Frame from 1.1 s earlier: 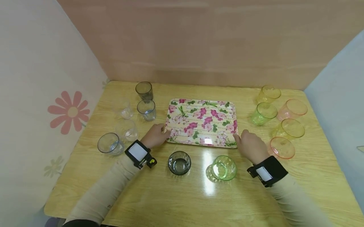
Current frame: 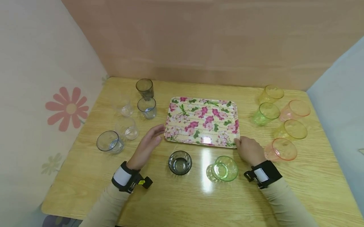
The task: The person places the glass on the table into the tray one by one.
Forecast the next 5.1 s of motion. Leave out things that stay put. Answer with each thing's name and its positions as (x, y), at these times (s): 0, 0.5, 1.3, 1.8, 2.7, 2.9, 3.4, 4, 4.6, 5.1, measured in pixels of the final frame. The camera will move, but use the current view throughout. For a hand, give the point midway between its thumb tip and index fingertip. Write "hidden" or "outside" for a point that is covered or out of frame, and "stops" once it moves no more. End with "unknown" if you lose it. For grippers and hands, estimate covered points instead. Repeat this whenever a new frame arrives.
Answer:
smoky gray glass: (180, 163) (180, 163) (180, 164) (177, 148) (177, 97) (176, 95) (175, 97) (177, 97) stops
left hand: (163, 131) (175, 156) (186, 167) (184, 150) (182, 95) (181, 94) (180, 96) (182, 96) (181, 97) (170, 101)

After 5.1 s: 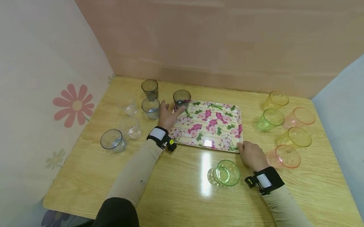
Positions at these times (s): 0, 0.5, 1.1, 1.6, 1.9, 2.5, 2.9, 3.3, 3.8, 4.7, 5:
green glass: (226, 173) (226, 173) (226, 173) (226, 173) (226, 173) (227, 172) (227, 172) (223, 164) (203, 139) (180, 115) (179, 114)
left hand: (175, 102) (177, 109) (209, 139) (227, 169) (228, 170) (233, 175) (234, 176) (229, 167) (209, 140) (183, 115) (181, 115)

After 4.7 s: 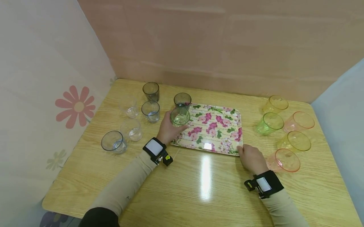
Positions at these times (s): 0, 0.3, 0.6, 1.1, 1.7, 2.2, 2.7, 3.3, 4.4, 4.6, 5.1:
left hand: (183, 117) (182, 117) (182, 117) (182, 116) (182, 116) (182, 116) (180, 115) (175, 110) (121, 118) (108, 122) (100, 136)

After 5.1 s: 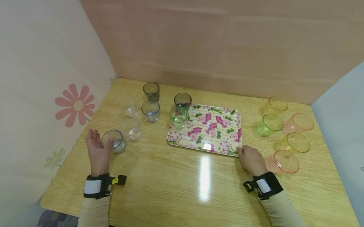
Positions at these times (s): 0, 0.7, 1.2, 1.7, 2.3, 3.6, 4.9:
blue-tinted glass: (114, 141) (113, 142) (111, 142) (106, 136) (110, 130) (172, 133) (175, 133)
left hand: (100, 134) (113, 141) (113, 141) (109, 135) (115, 128) (177, 133) (180, 132)

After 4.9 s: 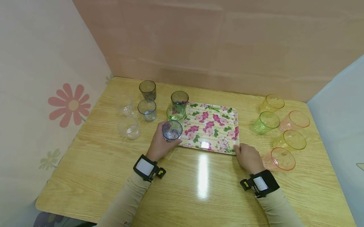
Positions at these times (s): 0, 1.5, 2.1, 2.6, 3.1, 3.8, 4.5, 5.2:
left hand: (177, 131) (173, 131) (157, 122) (166, 128) stops
right hand: (242, 152) (241, 152) (241, 152) (241, 152) (241, 152) (241, 152) (245, 152) (304, 150)

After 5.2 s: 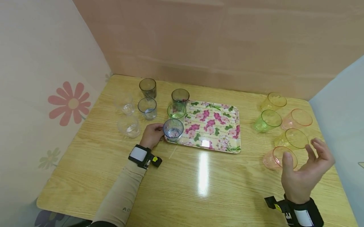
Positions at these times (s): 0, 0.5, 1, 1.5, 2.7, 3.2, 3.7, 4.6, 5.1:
pink-orange glass: (280, 158) (280, 158) (280, 158) (280, 158) (280, 160) (273, 153) (257, 139) (230, 106) (212, 102)
right hand: (307, 149) (318, 155) (301, 159) (295, 160) (284, 157) (277, 151) (261, 137) (234, 104) (215, 100)

